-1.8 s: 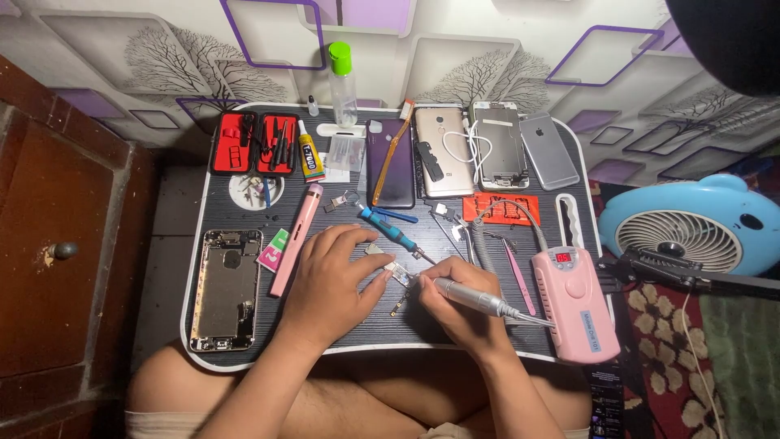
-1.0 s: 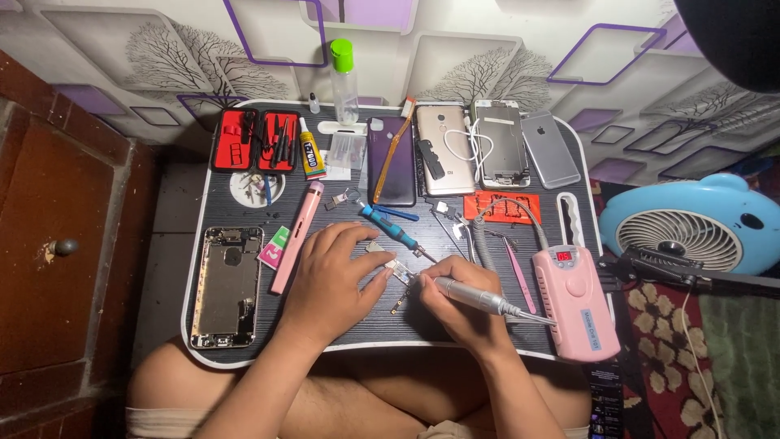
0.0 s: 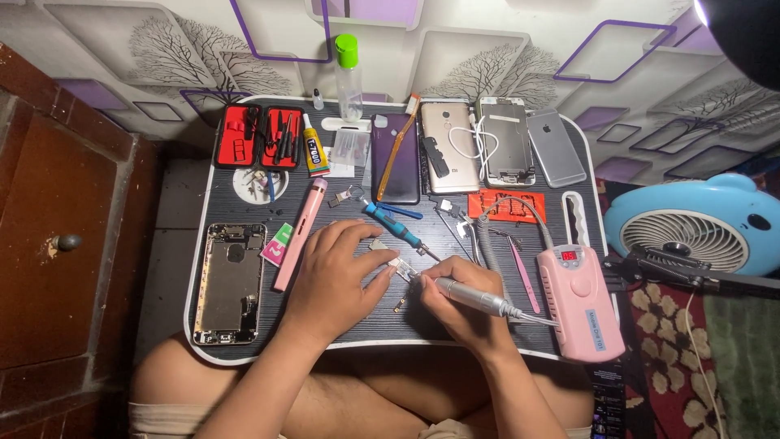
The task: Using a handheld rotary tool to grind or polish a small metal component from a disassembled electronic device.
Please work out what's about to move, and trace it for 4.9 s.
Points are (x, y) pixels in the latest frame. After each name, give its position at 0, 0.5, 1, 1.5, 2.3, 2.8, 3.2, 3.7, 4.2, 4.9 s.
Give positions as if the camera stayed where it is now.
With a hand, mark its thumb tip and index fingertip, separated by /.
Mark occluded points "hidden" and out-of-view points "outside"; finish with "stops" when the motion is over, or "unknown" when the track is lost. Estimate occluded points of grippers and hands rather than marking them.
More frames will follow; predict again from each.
silver rotary tool handpiece: (472, 296) (470, 296) (469, 296) (468, 296) (470, 296) (468, 297) (469, 295) (469, 295) (475, 296) (461, 318)
left hand: (389, 268)/(392, 258) (389, 267)/(391, 258) (390, 267)/(391, 258) (390, 267)/(392, 258) (390, 267)/(393, 258) (389, 267)/(392, 258) (390, 268)/(392, 257) (389, 268)/(391, 257) (389, 268)/(391, 257) (393, 284)/(386, 263)
right hand: (421, 275)/(424, 279) (421, 276)/(423, 279) (419, 278)/(422, 281) (419, 279)/(421, 280) (421, 278)/(423, 280) (420, 280)/(422, 281) (422, 278)/(423, 280) (421, 279)/(422, 281) (425, 278)/(428, 278) (421, 291)/(430, 279)

